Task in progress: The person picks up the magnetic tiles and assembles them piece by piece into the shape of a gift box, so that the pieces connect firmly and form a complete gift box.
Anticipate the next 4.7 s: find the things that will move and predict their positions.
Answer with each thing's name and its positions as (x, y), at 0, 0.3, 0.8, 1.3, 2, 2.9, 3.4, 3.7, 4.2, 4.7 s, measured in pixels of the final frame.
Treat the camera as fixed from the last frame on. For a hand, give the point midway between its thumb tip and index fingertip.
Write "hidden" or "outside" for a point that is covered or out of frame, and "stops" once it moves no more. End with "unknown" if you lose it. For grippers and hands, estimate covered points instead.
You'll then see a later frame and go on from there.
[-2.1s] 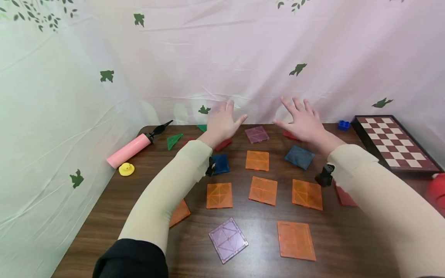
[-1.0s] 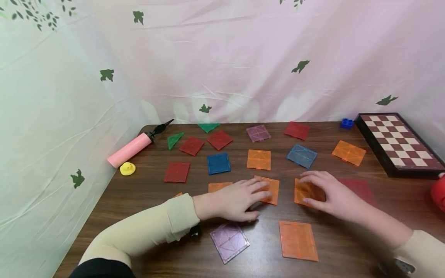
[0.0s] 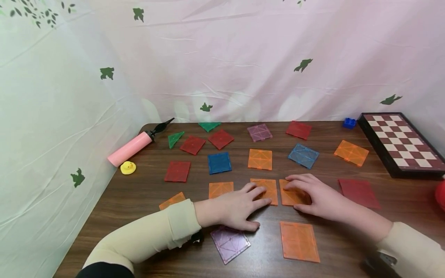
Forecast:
light blue square magnetic tile: (304, 156) (304, 156) (304, 156) (296, 159) (287, 168) stops
left hand: (271, 214) (271, 215) (273, 213) (278, 215) (278, 215) (277, 209) (265, 166) (266, 173) (268, 182) (273, 192)
right hand: (293, 200) (290, 200) (298, 171) (296, 167) (290, 178) (287, 191) unknown

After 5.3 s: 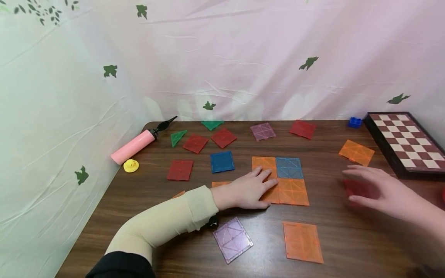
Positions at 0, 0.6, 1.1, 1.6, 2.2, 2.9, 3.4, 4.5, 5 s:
red square magnetic tile: (359, 191) (347, 192) (325, 192) (321, 193) (317, 192) stops
orange square magnetic tile: (357, 153) (357, 153) (357, 153) (357, 153) (350, 152) (316, 163) (312, 168) stops
orange square magnetic tile: (220, 185) (220, 185) (220, 185) (220, 185) (220, 185) (220, 185) (220, 185) (230, 187) (236, 185)
right hand: (350, 187) (345, 198) (324, 199) (327, 184) (351, 155) (320, 169) (315, 176) unknown

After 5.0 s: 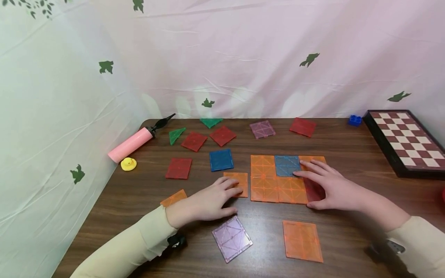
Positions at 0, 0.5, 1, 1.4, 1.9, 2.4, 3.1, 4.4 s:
dark blue square magnetic tile: (222, 160) (222, 160) (230, 157) (240, 163) stops
red square magnetic tile: (302, 127) (302, 127) (302, 127) (302, 127) (302, 127) (299, 127) (287, 139) hidden
left hand: (244, 202) (235, 179) (237, 170) (245, 175) (253, 187) stops
right hand: (305, 192) (304, 192) (304, 192) (304, 191) (304, 169) (304, 136) (291, 152) (265, 140)

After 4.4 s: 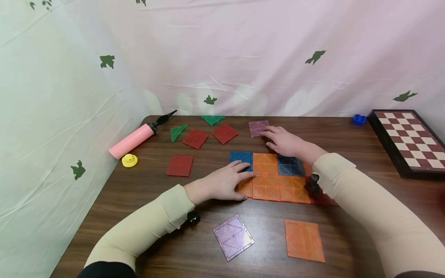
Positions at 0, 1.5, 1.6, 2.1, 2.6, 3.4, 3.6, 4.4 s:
purple square magnetic tile: (259, 128) (265, 145) stops
orange square magnetic tile: (305, 240) (305, 240) (305, 240) (305, 240) (305, 229) (301, 219) stops
light purple square magnetic tile: (234, 237) (234, 237) (234, 237) (234, 237) (234, 237) (234, 237) (234, 237) (259, 234)
left hand: (256, 187) (257, 187) (258, 188) (291, 245) (298, 257) (289, 243) (273, 243) (248, 238)
right hand: (268, 139) (300, 178) (304, 182) (313, 191) stops

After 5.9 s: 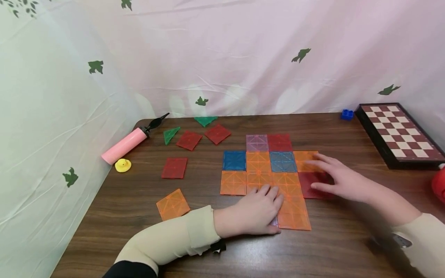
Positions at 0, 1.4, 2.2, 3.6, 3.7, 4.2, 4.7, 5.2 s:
red square magnetic tile: (315, 185) (312, 179) (306, 177) stops
orange square magnetic tile: (308, 161) (305, 154) (300, 152) stops
orange square magnetic tile: (234, 182) (234, 182) (234, 182) (234, 182) (234, 181) (241, 177) (245, 175) (246, 174)
dark blue square magnetic tile: (234, 161) (234, 161) (234, 161) (234, 161) (235, 159) (241, 153) (246, 148) (246, 148)
orange square magnetic tile: (293, 213) (300, 204) (299, 194) (294, 193) stops
light purple square magnetic tile: (273, 222) hidden hidden (263, 191) stops
left hand: (288, 215) (297, 207) (298, 193) (225, 162) (224, 160) (241, 161) (247, 165) (252, 175)
right hand: (312, 176) (319, 154) (310, 157) (310, 155) (310, 156) (310, 156) (311, 153) (305, 141)

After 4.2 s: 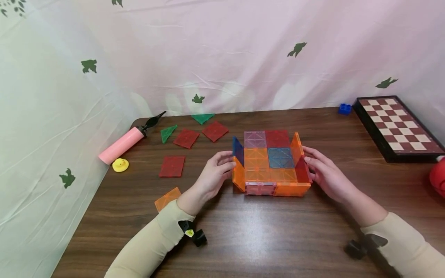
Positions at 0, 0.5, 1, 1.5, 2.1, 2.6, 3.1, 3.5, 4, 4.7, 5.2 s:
orange square magnetic tile: (258, 176) (258, 176) (258, 176) (248, 164) (240, 158) (239, 157) (242, 157) stops
orange square magnetic tile: (284, 176) (284, 176) (284, 176) (270, 176) (251, 175) stops
light blue square magnetic tile: (281, 158) (281, 158) (281, 158) (278, 160) (271, 166) (269, 168) (269, 172) (273, 174) stops
orange square magnetic tile: (257, 158) (257, 158) (257, 158) (256, 151) (259, 151) (260, 152) (265, 156) (269, 157) stops
red square magnetic tile: (303, 171) (304, 170) (303, 171) (286, 178) (261, 187) (254, 188) (247, 187) stops
orange square magnetic tile: (297, 148) (297, 147) (297, 148) (295, 156) (286, 173) (282, 178) (278, 184) (282, 186) stops
orange square magnetic tile: (238, 175) (243, 172) (244, 171) (234, 153) (233, 144) (235, 141) (241, 140) (244, 141) stops
dark blue square magnetic tile: (238, 151) (243, 145) (243, 145) (245, 138) (253, 134) (257, 135) (264, 138) (269, 139) stops
red square magnetic tile: (277, 138) (277, 138) (277, 138) (287, 142) (294, 157) (295, 164) (298, 171) (295, 169) stops
purple square magnetic tile: (255, 140) (255, 140) (255, 140) (265, 135) (278, 142) (282, 147) (288, 149) (285, 148) stops
orange square magnetic tile: (291, 189) (291, 189) (291, 189) (265, 187) (239, 182) (235, 181) (230, 179) stops
light purple square magnetic tile: (260, 188) (260, 188) (262, 188) (239, 174) (225, 156) (225, 154) (228, 151) stops
red square magnetic tile: (172, 166) (172, 166) (172, 166) (172, 166) (172, 166) (172, 166) (172, 166) (172, 166) (172, 166) (173, 167) (182, 163)
left hand: (238, 158) (245, 162) (249, 172) (232, 157) (224, 155) (231, 157) (232, 153) (234, 153) (234, 155) (179, 167) (188, 165)
right hand: (307, 152) (309, 149) (302, 137) (308, 147) (310, 140) (305, 143) (306, 147) (298, 146) (294, 142) (288, 137) (289, 138)

